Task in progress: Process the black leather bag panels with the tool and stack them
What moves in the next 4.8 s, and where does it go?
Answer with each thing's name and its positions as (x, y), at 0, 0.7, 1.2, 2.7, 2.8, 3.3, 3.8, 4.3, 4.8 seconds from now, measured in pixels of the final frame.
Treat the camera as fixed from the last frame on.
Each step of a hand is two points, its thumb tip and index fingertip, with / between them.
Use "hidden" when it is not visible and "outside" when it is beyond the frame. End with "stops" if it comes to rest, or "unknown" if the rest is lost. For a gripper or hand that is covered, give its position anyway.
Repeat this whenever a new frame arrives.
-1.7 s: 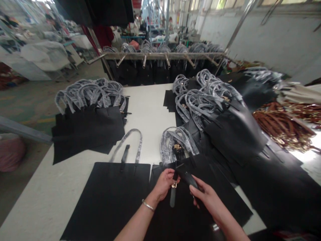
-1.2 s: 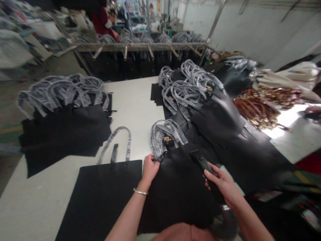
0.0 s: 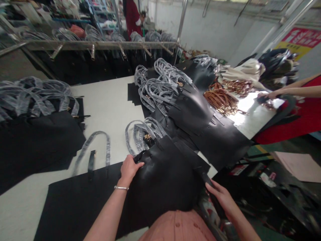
black handheld electric thread trimmer: (208, 184) (209, 177) (213, 189) (203, 198) (202, 197) (206, 195) (209, 184) (203, 187) (214, 184)
black leather bag panel with handle and clasp strap: (161, 179) (159, 180) (149, 180) (149, 180) (149, 180) (149, 180) (149, 180) (150, 186) (156, 183)
left hand: (142, 162)/(134, 159) (139, 162)/(132, 156) (182, 175)/(186, 177) (179, 181)/(184, 179) (179, 181)/(184, 178) (179, 181)/(181, 175) (171, 173)/(175, 167) (152, 144)/(147, 144) unknown
right hand: (206, 181)/(205, 177) (206, 175)/(207, 168) (212, 189)/(210, 179) (200, 196)/(197, 188) (201, 196)/(196, 189) (203, 195)/(201, 185) (206, 185)/(206, 176) (204, 190)/(204, 181) unknown

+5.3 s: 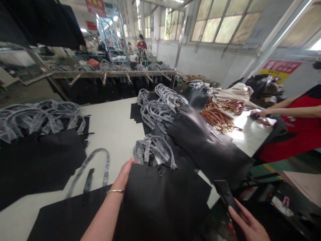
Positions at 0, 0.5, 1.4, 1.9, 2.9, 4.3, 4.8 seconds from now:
black handheld electric thread trimmer: (229, 203) (186, 194) (201, 185) (189, 177) (166, 192) (159, 181) hidden
left hand: (136, 155)/(136, 161) (164, 197)/(167, 188) (167, 202)/(170, 190) (169, 205)/(171, 195) (171, 208)/(171, 205) (166, 206)/(168, 201) (149, 176)/(143, 172)
right hand: (229, 205)/(230, 197) (182, 190)/(182, 185) (193, 177)/(195, 174) (186, 178)/(187, 171) (161, 190)/(164, 184) (154, 183)/(159, 175) unknown

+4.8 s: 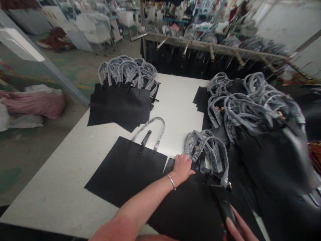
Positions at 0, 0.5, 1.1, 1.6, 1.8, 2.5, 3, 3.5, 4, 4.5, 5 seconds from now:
black handheld electric thread trimmer: hidden hidden (220, 204) (197, 190) (198, 198) (184, 183) (184, 173) (192, 190) (194, 192) (190, 192) (193, 193)
black leather bag panel with handle and clasp strap: (188, 204) (180, 203) (126, 174) stops
left hand: (196, 173)/(191, 165) (173, 170)/(172, 163) (181, 165)/(185, 163) (177, 170)/(181, 167) (176, 170)/(180, 166) (171, 181)/(167, 175) (171, 181)/(169, 171) (171, 170)/(172, 170) (174, 169)/(174, 168) (176, 171)/(175, 170) (179, 176)/(178, 172)

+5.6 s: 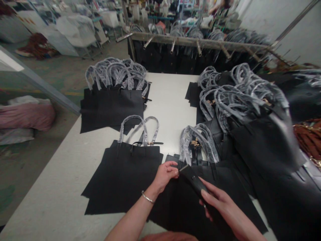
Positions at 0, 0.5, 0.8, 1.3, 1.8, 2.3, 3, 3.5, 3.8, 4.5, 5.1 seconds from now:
black handheld electric thread trimmer: (198, 187) (199, 185) (191, 184) (190, 179) (186, 181) (183, 171) (244, 192) (242, 190) (238, 184) (269, 222) outside
black leather bag panel with handle and clasp strap: (198, 203) (198, 203) (198, 203) (198, 203) (198, 203) (198, 203) (198, 203) (198, 203) (198, 203) (198, 200) (206, 203)
left hand: (180, 172)/(177, 165) (174, 168)/(170, 166) (175, 171)/(172, 167) (174, 171)/(172, 168) (175, 172)/(174, 170) (175, 173)/(175, 170) (208, 196)/(214, 188) (212, 199)/(216, 190) (213, 200)/(216, 190) (188, 169)/(183, 165) (196, 167)/(189, 156)
right hand: (199, 187)/(196, 176) (199, 185)/(197, 175) (191, 183)/(189, 175) (186, 175)/(185, 168) (185, 179)/(183, 170) (184, 173)/(183, 164) (241, 183)/(238, 180) (240, 178)/(236, 177) (236, 175)/(233, 173) (273, 223)/(267, 213) outside

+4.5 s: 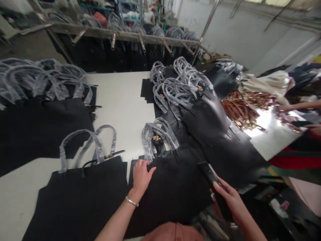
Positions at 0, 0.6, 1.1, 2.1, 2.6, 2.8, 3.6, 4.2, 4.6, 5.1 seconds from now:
black handheld electric thread trimmer: (214, 182) (241, 224) (235, 213) (191, 192) (189, 182) (183, 178) (173, 179) (159, 179) (165, 181) (188, 181)
black leather bag panel with handle and clasp strap: (170, 191) (170, 193) (161, 212) (164, 193) stops
left hand: (153, 167)/(149, 165) (150, 167)/(147, 157) (181, 160)/(181, 158) (170, 191)/(174, 184) (171, 193)/(175, 189) (171, 193)/(174, 190) (171, 194)/(173, 190) (171, 197)/(173, 192) (171, 187)/(172, 187) (169, 142)/(169, 138)
right hand: (214, 183)/(214, 175) (241, 219)/(240, 209) (233, 207)/(233, 197) (191, 189)/(189, 183) (186, 180)/(186, 172) (182, 178)/(182, 171) (171, 177)/(170, 170) (155, 181)/(154, 172) (167, 188)/(166, 172) (190, 189)/(188, 175)

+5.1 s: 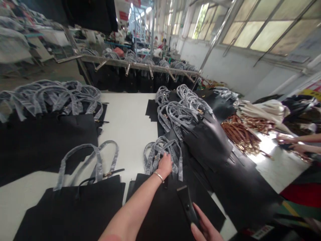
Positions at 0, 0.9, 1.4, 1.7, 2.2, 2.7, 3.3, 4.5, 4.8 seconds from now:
black handheld electric thread trimmer: (190, 212) (185, 231) (185, 235) (185, 232) (187, 229) (177, 237) (185, 221) (178, 199) (184, 212)
black leather bag panel with handle and clasp strap: (163, 211) (163, 211) (163, 211) (163, 211) (163, 211) (163, 211) (163, 211) outside outside
left hand: (171, 162)/(171, 158) (157, 215)/(157, 219) (159, 215)/(162, 212) (162, 220)/(165, 213) (157, 219)/(163, 221) (162, 230)/(164, 224) (141, 196)/(143, 193) (89, 207)/(92, 194) outside
right hand: (193, 223)/(191, 203) (188, 237)/(184, 216) (187, 233)/(182, 217) (186, 230)/(181, 214) (187, 228)/(184, 210) (179, 240)/(177, 219) (184, 225)/(185, 206) (177, 207)/(179, 190) (181, 219)/(184, 200)

